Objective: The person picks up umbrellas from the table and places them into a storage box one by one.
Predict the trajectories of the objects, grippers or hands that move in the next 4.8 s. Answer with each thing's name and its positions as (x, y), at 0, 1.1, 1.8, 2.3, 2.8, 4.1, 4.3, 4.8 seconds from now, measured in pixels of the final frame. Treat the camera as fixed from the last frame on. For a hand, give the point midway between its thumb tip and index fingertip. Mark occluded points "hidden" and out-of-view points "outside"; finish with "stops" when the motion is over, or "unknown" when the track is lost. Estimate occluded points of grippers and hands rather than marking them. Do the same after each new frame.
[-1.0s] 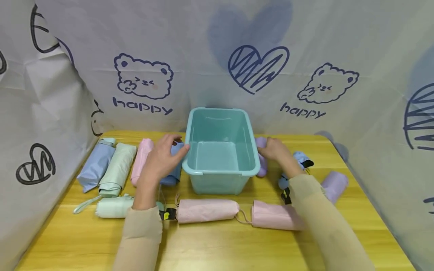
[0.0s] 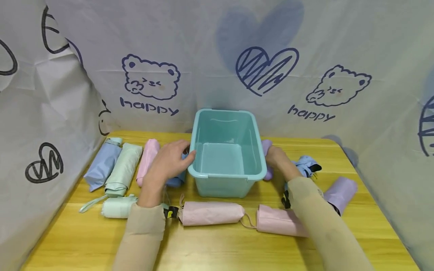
purple folded umbrella: hidden (269, 157) (271, 152) (273, 148) (275, 139) (253, 125) (245, 124) (227, 127)

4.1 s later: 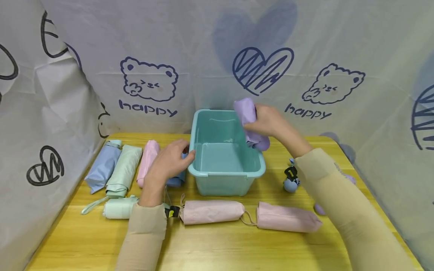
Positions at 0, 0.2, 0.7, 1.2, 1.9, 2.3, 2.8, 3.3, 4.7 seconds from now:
purple folded umbrella: (251, 124) (243, 124) (225, 127) (215, 135) (210, 149) (208, 153) stops
right hand: (245, 122) (238, 124) (221, 128) (211, 137) (207, 146) (205, 150) (204, 151) (204, 146) (207, 117)

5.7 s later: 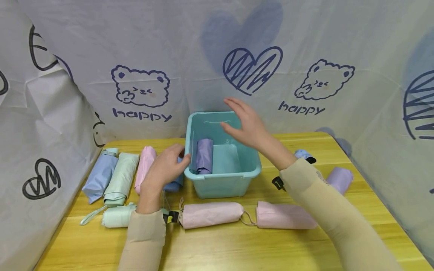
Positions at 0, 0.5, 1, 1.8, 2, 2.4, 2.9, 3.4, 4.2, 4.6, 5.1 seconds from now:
blue folded umbrella with black lining: (300, 158) (300, 158) (300, 158) (300, 158) (297, 171) (297, 172) (299, 173) (303, 172) (304, 160) (296, 156) (281, 145)
right hand: (222, 113) (246, 117) (272, 129) (298, 154) (295, 160) (290, 163) (289, 164) (292, 159) (291, 140) (286, 132) (272, 122)

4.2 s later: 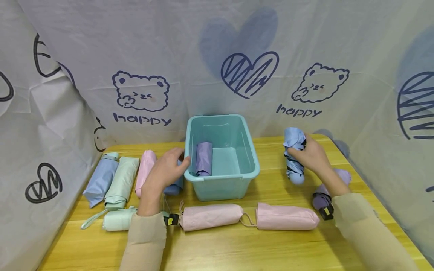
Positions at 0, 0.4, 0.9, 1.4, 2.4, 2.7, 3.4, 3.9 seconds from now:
blue folded umbrella with black lining: (295, 155) (289, 149) (276, 140) (256, 134) (221, 128) (214, 131) (210, 144) (214, 151)
right hand: (289, 142) (284, 134) (269, 124) (248, 122) (215, 122) (208, 128) (205, 137) (210, 144)

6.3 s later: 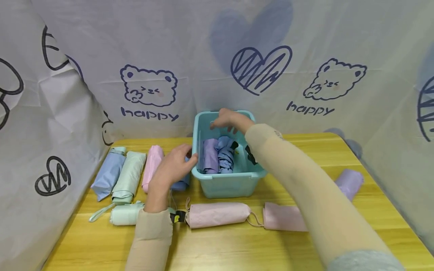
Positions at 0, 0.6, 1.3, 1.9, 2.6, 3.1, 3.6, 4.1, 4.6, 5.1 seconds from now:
pink folded umbrella: (290, 218) (290, 218) (290, 218) (290, 218) (290, 218) (290, 218) (290, 218) (301, 223) (302, 222) (302, 219)
right hand: (213, 124) (216, 114) (238, 116) (260, 135) (268, 163) (267, 188) (269, 208) (270, 214) (270, 212) (268, 206)

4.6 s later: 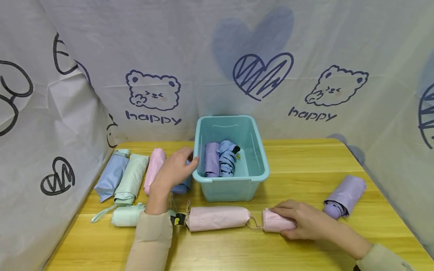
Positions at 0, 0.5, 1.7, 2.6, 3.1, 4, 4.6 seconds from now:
pink folded umbrella: (294, 222) (292, 217) (286, 207) (272, 184) (261, 168) (249, 146) (237, 135)
right hand: (270, 216) (268, 211) (263, 200) (254, 176) (247, 158) (234, 136) (228, 125)

